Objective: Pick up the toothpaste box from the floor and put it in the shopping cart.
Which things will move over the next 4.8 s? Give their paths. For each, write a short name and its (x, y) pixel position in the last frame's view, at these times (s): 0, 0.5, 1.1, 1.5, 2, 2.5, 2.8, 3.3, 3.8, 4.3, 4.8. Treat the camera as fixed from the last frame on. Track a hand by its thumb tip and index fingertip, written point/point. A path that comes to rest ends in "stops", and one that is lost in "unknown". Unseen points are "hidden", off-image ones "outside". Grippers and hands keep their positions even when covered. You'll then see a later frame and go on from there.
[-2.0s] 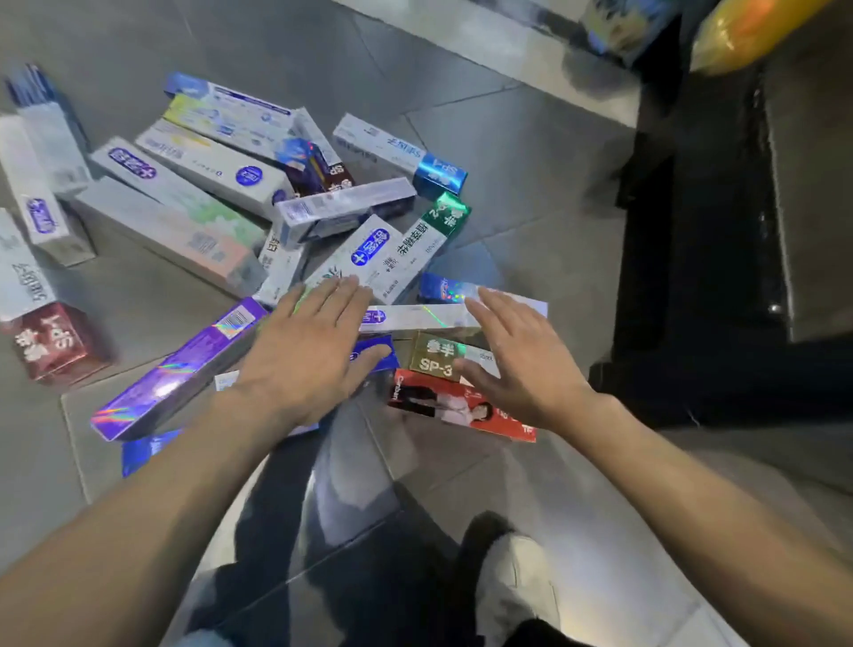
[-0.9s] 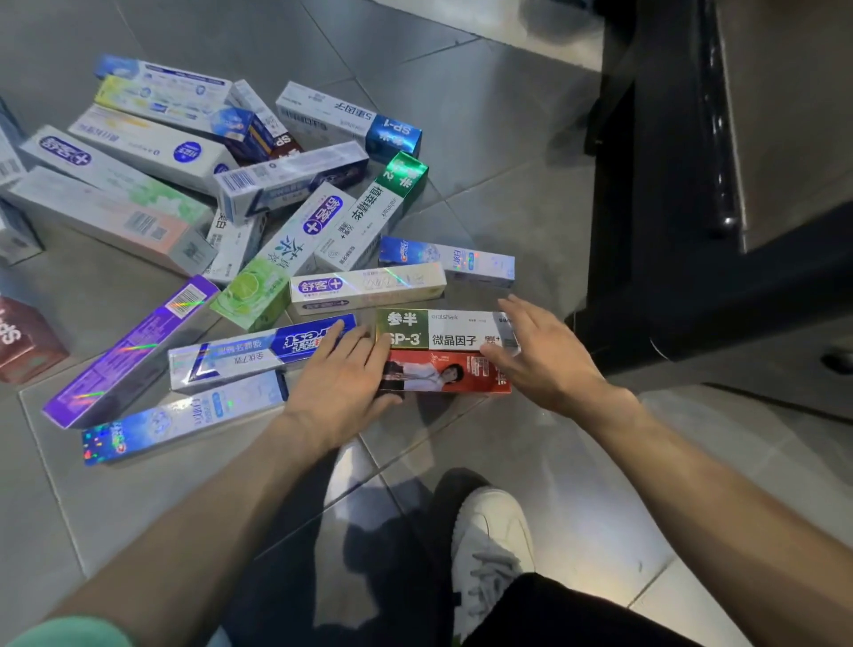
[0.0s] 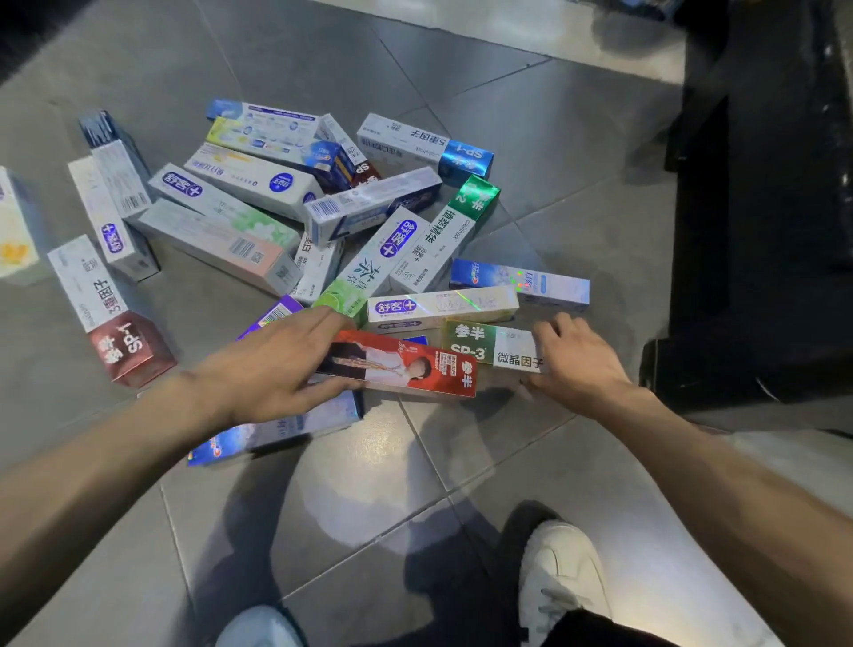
red toothpaste box with a person's photo: (397, 365) (259, 137) hidden hidden hidden hidden hidden hidden hidden hidden hidden
olive and white SP-3 toothpaste box: (501, 348) (497, 237) hidden hidden hidden hidden hidden hidden hidden hidden hidden
left hand: (360, 377)/(350, 338) (138, 216)/outside unknown
right hand: (523, 377)/(538, 335) (479, 229)/(589, 213) unknown

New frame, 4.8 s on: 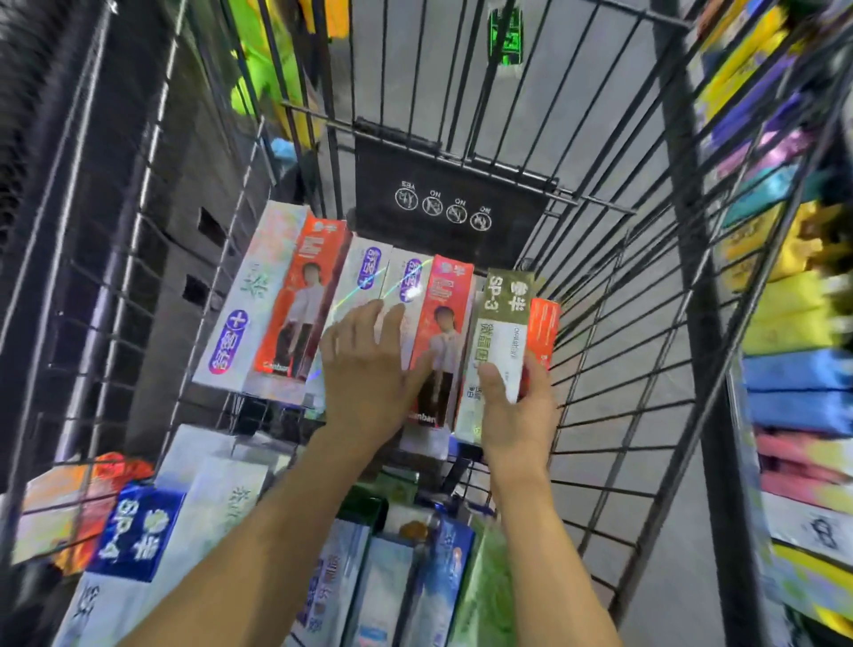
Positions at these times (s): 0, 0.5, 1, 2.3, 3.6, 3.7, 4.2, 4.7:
left hand: (427, 340)/(390, 310) (411, 344)/(387, 307) (415, 404)/(411, 344) unknown
right hand: (486, 365)/(507, 344) (482, 365)/(498, 353) (479, 419)/(508, 386) unknown

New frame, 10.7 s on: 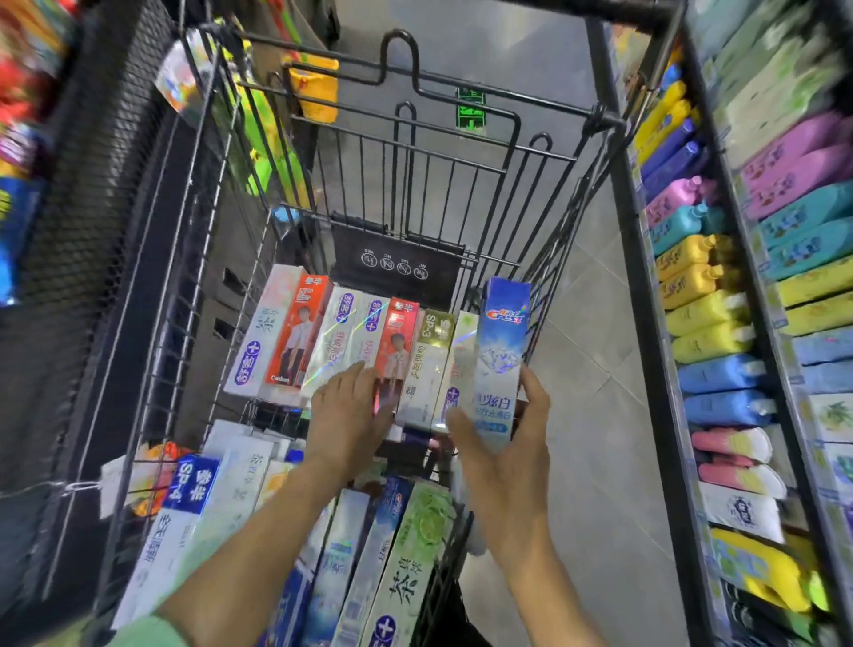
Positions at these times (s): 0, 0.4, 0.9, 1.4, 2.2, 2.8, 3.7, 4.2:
light blue Crest toothpaste box: (498, 371) (440, 365) (438, 350) (438, 351) (438, 351) hidden hidden hidden
left hand: (389, 404)/(370, 377) (352, 397)/(337, 371) (348, 394)/(340, 370) (359, 388)/(356, 354) outside unknown
right hand: (449, 411)/(504, 363) (407, 402)/(435, 373) (411, 376)/(446, 365) (413, 379)/(451, 361) outside unknown

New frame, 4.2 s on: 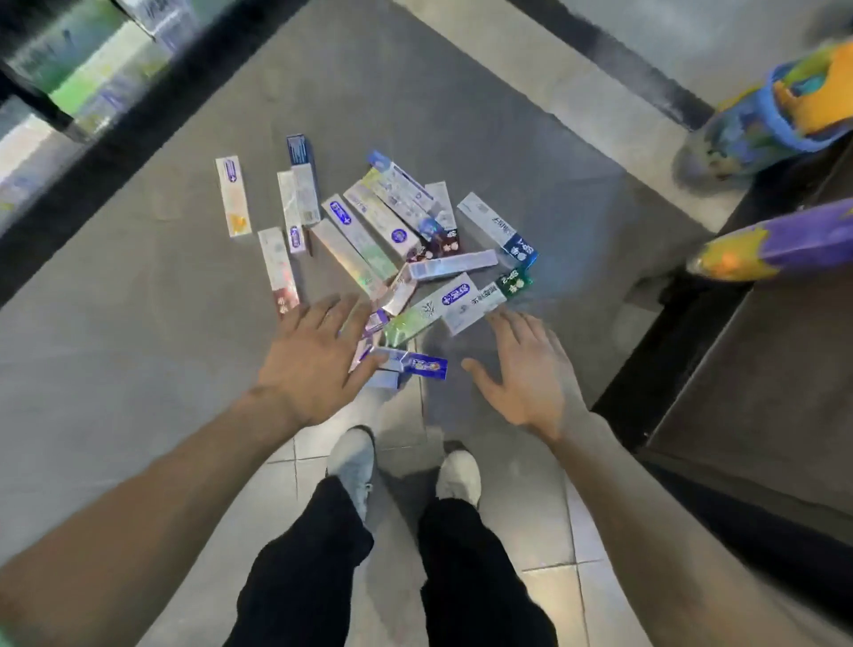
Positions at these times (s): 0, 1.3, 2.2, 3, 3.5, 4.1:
light blue Crest toothpaste box with sparkly end: (381, 380) (381, 380) (373, 342) outside hidden hidden
dark blue and white Crest toothpaste box: (407, 363) (410, 351) (439, 343) hidden hidden hidden
left hand: (378, 350)/(357, 310) (360, 357)/(350, 336) (380, 355)/(360, 349) unknown
right hand: (467, 356)/(491, 312) (431, 375)/(436, 352) (422, 365)/(447, 348) unknown

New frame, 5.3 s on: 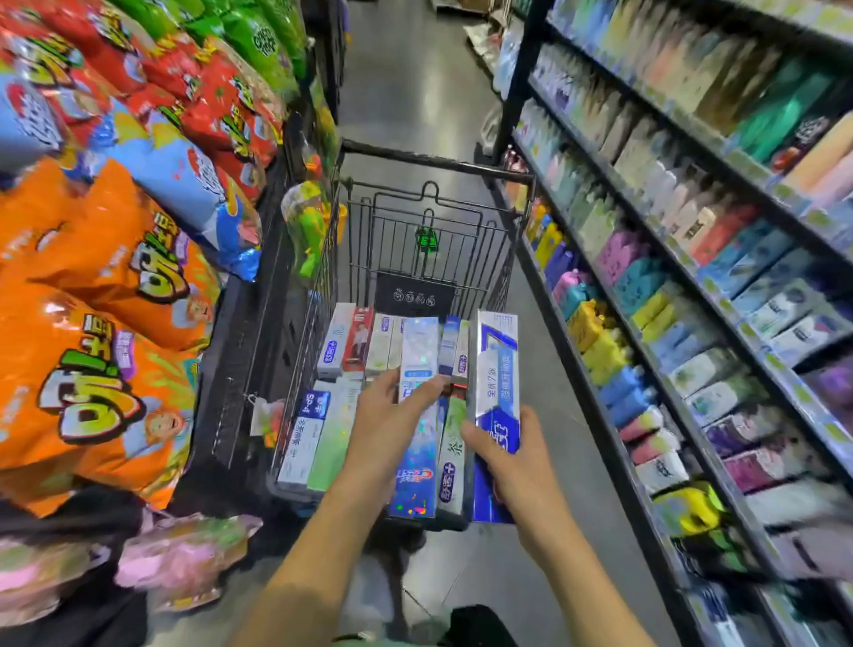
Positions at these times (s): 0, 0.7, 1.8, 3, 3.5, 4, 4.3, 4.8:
light blue Crest toothpaste box with sparkly end: (418, 416) (429, 311) (399, 333) (422, 320) hidden hidden hidden hidden
dark blue and white Crest toothpaste box: (494, 411) (474, 306) (429, 332) (434, 335) (434, 335) hidden hidden hidden
left hand: (439, 383)/(436, 372) (447, 295)/(431, 297) (412, 332)/(401, 323) (428, 310)/(420, 310) (636, 387)/(625, 366) outside unknown
right hand: (456, 425)/(487, 407) (461, 317)/(470, 309) (416, 342)/(438, 332) (455, 314)/(471, 312) (690, 432)/(718, 442) unknown

